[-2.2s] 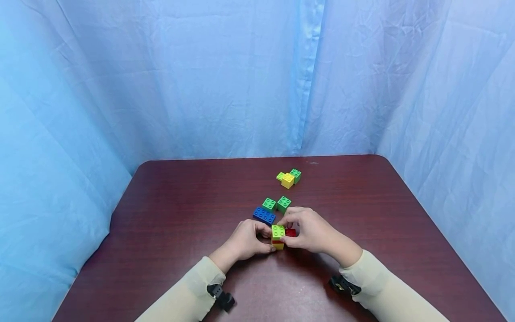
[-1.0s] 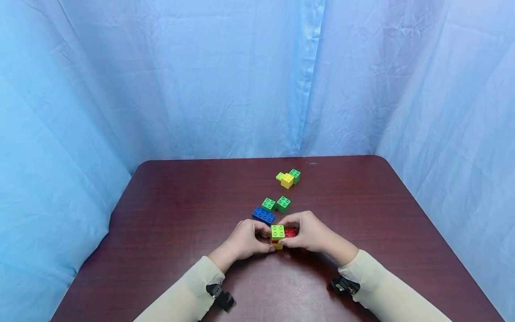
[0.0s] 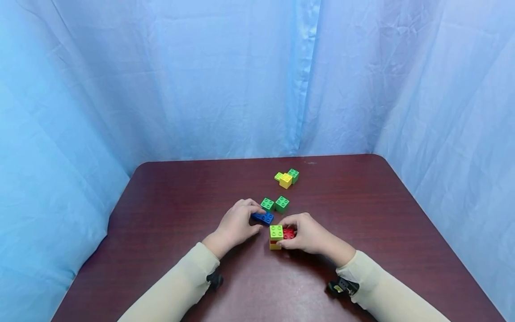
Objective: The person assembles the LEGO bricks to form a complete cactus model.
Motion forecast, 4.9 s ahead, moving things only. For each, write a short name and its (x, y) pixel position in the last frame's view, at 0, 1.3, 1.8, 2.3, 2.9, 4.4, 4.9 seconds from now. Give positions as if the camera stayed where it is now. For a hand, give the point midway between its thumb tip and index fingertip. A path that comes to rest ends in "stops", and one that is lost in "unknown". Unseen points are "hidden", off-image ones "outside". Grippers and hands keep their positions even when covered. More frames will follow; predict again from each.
blue rectangular brick: (263, 217) (261, 215) (256, 213) (255, 214) (263, 216) (271, 227) (271, 227)
left hand: (268, 219) (270, 215) (267, 213) (266, 213) (274, 215) (283, 228) (283, 229)

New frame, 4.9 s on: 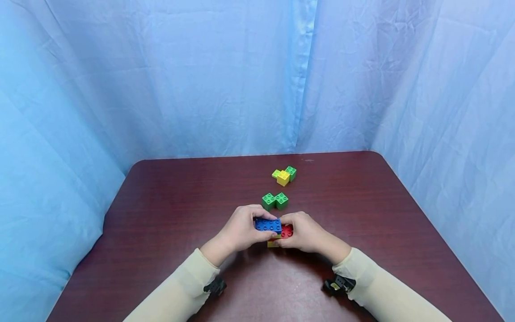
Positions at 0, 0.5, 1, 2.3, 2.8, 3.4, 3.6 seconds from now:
left hand: (281, 226) (281, 227) (281, 227) (281, 227) (271, 208) (266, 200) (269, 199)

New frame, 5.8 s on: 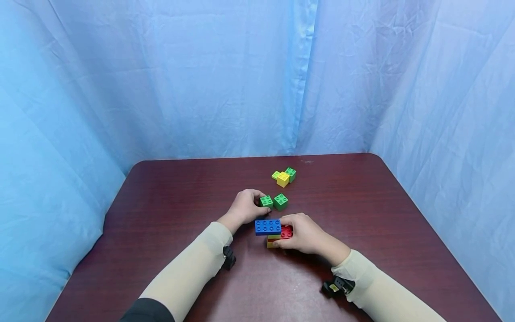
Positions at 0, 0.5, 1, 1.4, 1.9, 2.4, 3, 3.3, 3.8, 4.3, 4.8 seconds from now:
green square brick: (266, 201) (263, 202) (260, 201) (258, 202) (255, 205) (255, 211) (254, 216) stops
left hand: (273, 204) (269, 204) (267, 204) (264, 205) (262, 208) (262, 214) (263, 220) stops

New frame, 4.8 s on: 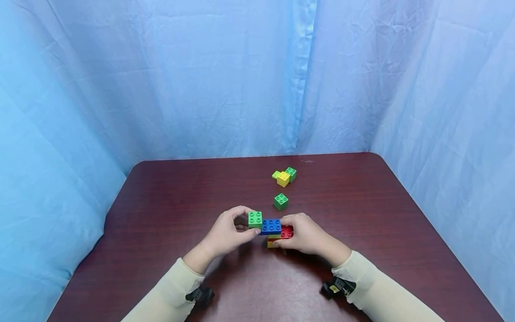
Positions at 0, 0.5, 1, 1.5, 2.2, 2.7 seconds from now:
red rectangular brick: (285, 233) (284, 231) (282, 226) (278, 225) (264, 236) (255, 231)
yellow square brick: (272, 245) (271, 242) (268, 235) (265, 234) (257, 230) (250, 228)
lime green square brick: (274, 236) (273, 233) (270, 226) (265, 225) (260, 225) (254, 222)
blue rectangular brick: (270, 226) (269, 224) (267, 217) (264, 215) (259, 214) (251, 211)
green square brick: (255, 219) (254, 216) (253, 207) (252, 201) (254, 195) (246, 192)
left hand: (263, 223) (262, 228) (268, 233) (264, 230) (264, 227) (256, 225)
right hand: (279, 238) (280, 236) (277, 230) (274, 229) (266, 228) (271, 212)

